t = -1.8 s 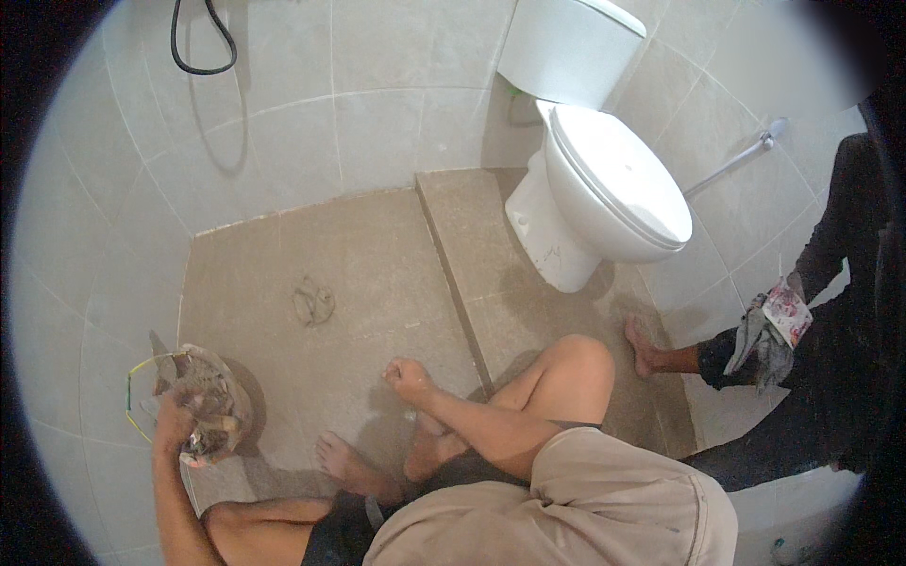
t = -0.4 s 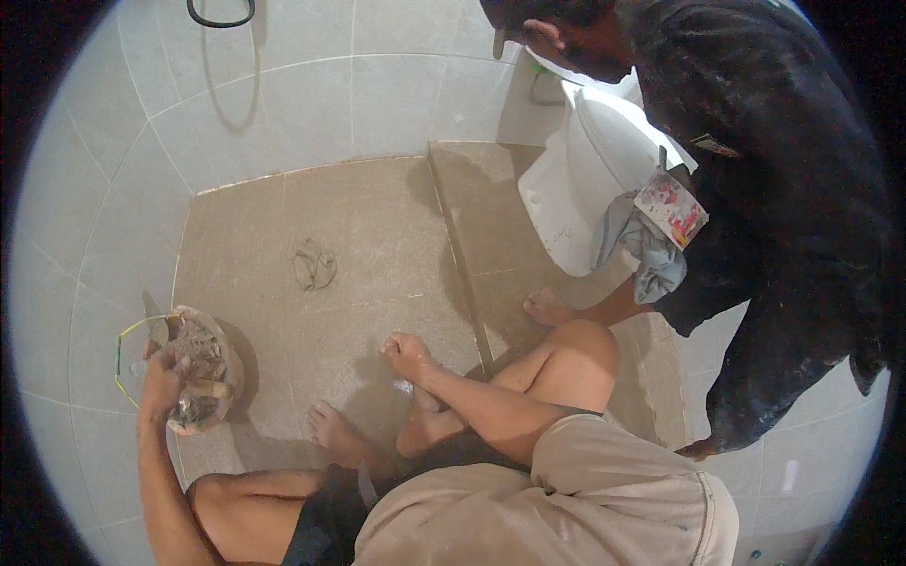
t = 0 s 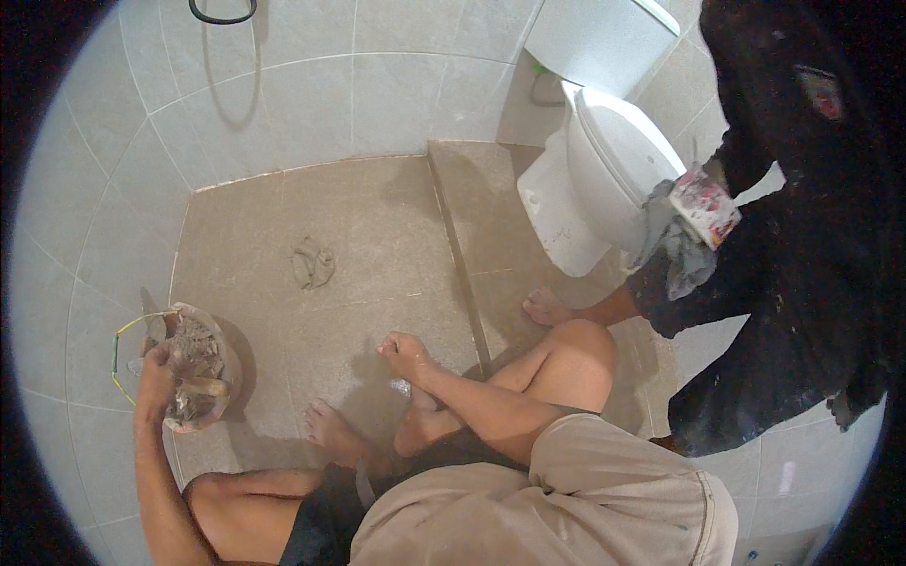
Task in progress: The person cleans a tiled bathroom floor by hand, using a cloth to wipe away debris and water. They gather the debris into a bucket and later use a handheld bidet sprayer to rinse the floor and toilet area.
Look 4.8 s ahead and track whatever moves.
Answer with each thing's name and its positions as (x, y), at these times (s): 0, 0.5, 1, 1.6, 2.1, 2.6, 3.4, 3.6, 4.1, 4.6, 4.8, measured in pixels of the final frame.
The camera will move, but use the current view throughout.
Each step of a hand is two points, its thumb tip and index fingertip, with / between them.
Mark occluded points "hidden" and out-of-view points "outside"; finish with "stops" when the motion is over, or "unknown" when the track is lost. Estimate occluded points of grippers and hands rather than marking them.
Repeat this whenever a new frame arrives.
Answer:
dirty grey-brown cloth: (313, 263) (313, 263) (313, 263) (313, 263) (313, 263) (293, 271) (246, 302) (293, 283) (406, 243) (325, 314) (400, 289)
left hand: (178, 351)/(176, 348) (171, 350)/(171, 355) (186, 351)/(183, 348) (174, 342)/(170, 327) (141, 337)/(140, 323) (137, 337)/(135, 329) (141, 324)/(140, 316) (154, 297)/(151, 289) (169, 311)/(166, 309) (158, 310)/(155, 298) (142, 328)/(138, 311)
right hand: (382, 346)/(389, 349) (381, 346)/(389, 345) (362, 267)/(373, 268) (378, 311)/(377, 294) (330, 283)/(340, 255) (298, 269)/(297, 254) (254, 307)/(245, 297) (236, 308)/(230, 316) (373, 257)/(372, 249) (336, 303)/(324, 290) (409, 283)/(404, 268)

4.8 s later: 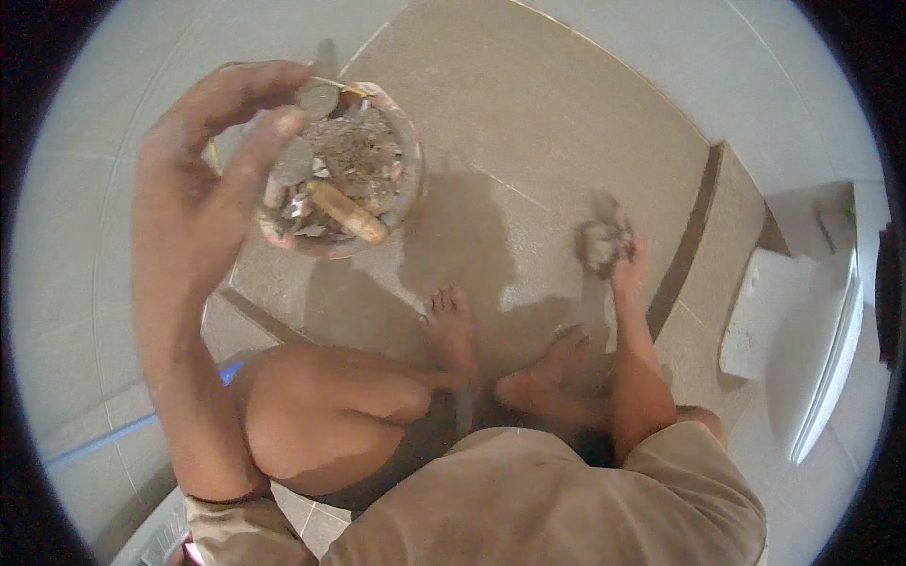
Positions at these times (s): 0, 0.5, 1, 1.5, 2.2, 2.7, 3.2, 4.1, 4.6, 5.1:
dirty grey-brown cloth: (603, 242) (481, 240) (528, 175) (553, 151) (562, 161) stops
trowel with yellowish wooden handle: (319, 191) (319, 191) (319, 191) (319, 191) (419, 166) (530, 240) (498, 214) (486, 210) (483, 283) (462, 280)
left hand: (294, 126)/(301, 89) (317, 117)/(325, 83) (282, 112)/(288, 82) (221, 123)/(223, 108) (136, 275)/(138, 253) (376, 293)/(375, 293) (392, 297)/(391, 288) (418, 282)/(401, 246) (434, 258)/(415, 223) (432, 263)/(410, 228)
right hand: (619, 248)/(625, 231) (497, 239)/(496, 220) (518, 174)/(521, 156) (493, 149)/(498, 128) (439, 212)/(457, 183) (526, 259)/(536, 256) (516, 226)/(521, 225) (501, 226)/(505, 223) (481, 296)/(487, 296) (471, 284)/(467, 289)

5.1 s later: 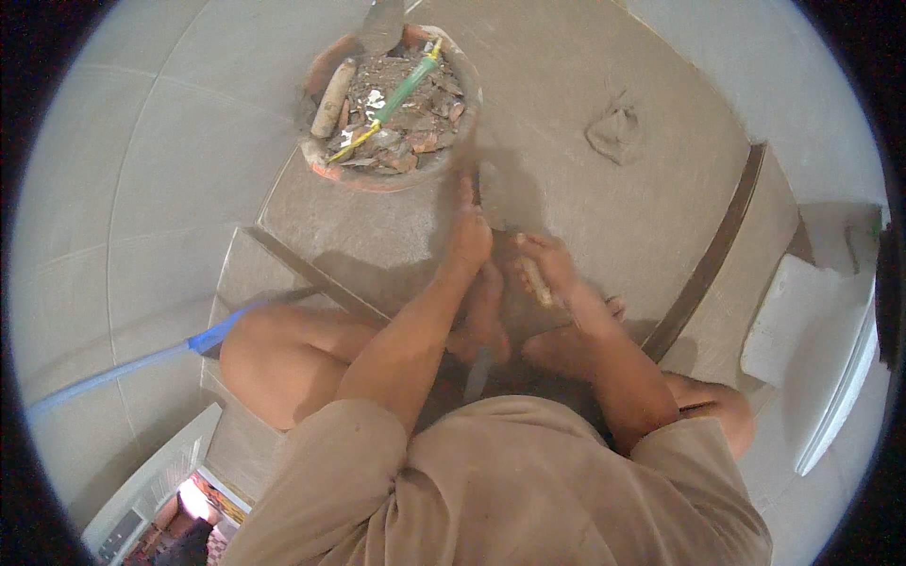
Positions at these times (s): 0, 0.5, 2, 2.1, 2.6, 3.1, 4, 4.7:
dirty grey-brown cloth: (616, 132) (616, 132) (616, 132) (616, 132) (616, 132) (616, 132) (656, 116) (622, 122)
trowel with yellowish wooden handle: (510, 233) (484, 142) (346, 271) (353, 259) (517, 165) (431, 103) (446, 121) hidden
left hand: (480, 214)/(459, 177) (466, 179)/(463, 164) (278, 274)/(268, 257) (274, 279)/(265, 260) (285, 262)/(279, 245) (215, 198)/(197, 164) (356, 120)/(348, 104) (623, 48)/(586, 44)
right hand: (520, 239)/(513, 243) (510, 175)/(516, 143) (375, 278)/(385, 275) (383, 282)/(391, 277) (534, 219)/(541, 185) (410, 143)/(415, 120) (660, 85)/(659, 81) (729, 231)/(725, 226)

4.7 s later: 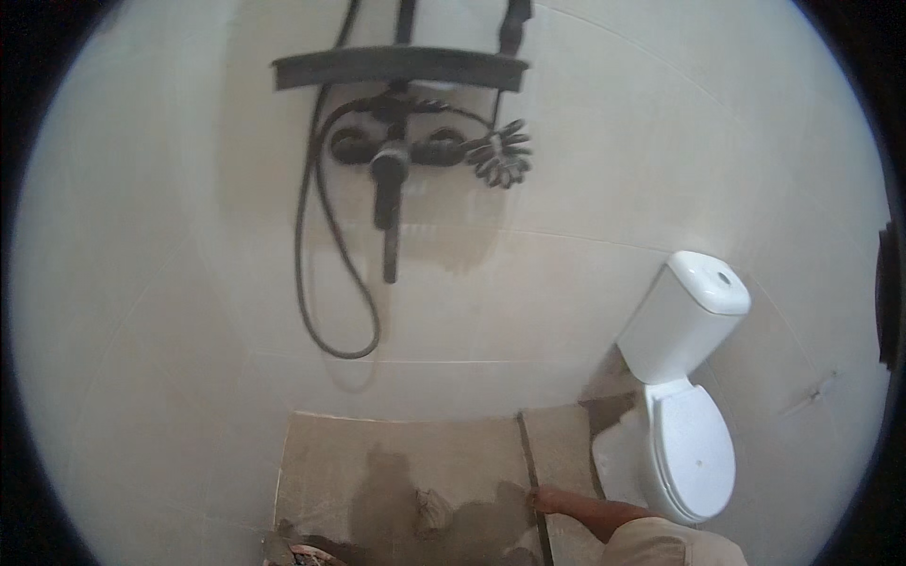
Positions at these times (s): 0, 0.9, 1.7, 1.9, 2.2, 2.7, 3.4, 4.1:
white handheld bidet sprayer: (824, 386) (824, 386) (824, 386) (824, 386) (824, 386) (824, 386) (826, 386) (812, 353)
left hand: outside/(377, 565) (251, 557)/(238, 560) (427, 401)/(419, 405) (484, 394)/(472, 394) (533, 393)/(521, 398) (673, 413)/(665, 427) (581, 467)/(568, 483) (757, 396)/(758, 404)
right hand: (529, 504)/(529, 497) outside unknown

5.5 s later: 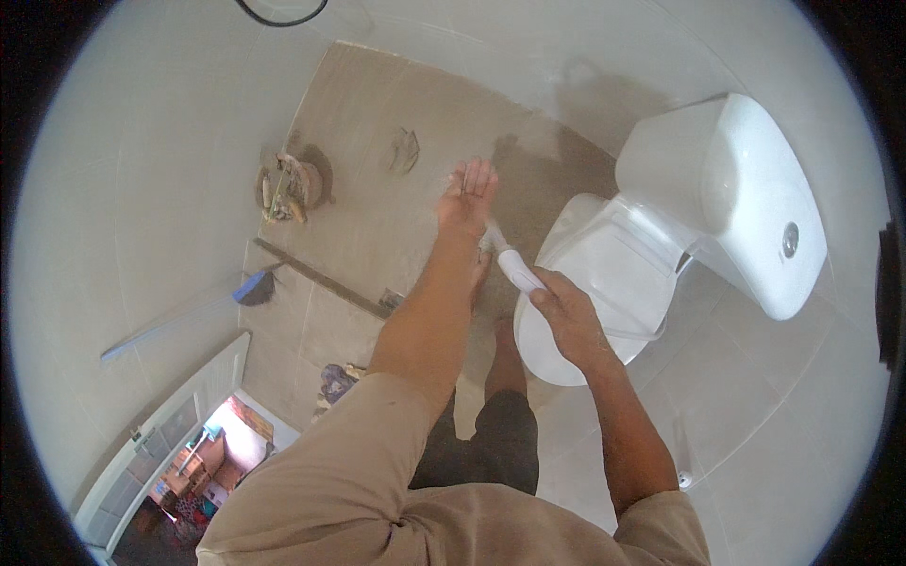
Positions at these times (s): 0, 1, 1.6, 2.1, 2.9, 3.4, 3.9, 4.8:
white handheld bidet sprayer: (522, 276) (514, 194) (507, 203) (523, 199) (532, 197) (525, 192) (533, 212) (606, 279)
left hand: (455, 175)/(463, 162) (533, 227)/(533, 220) (520, 230)/(543, 240) (542, 229)/(557, 245) (544, 225)/(555, 244) (542, 227)/(545, 217) (469, 227)/(471, 226) (546, 61)/(526, 59)
right hand: (535, 291)/(534, 276) (521, 211)/(534, 206) (513, 140)/(506, 145) (498, 145)/(502, 146) (541, 138)/(536, 140) (523, 206)/(543, 201) (530, 237)/(540, 230) (555, 291)/(575, 248)

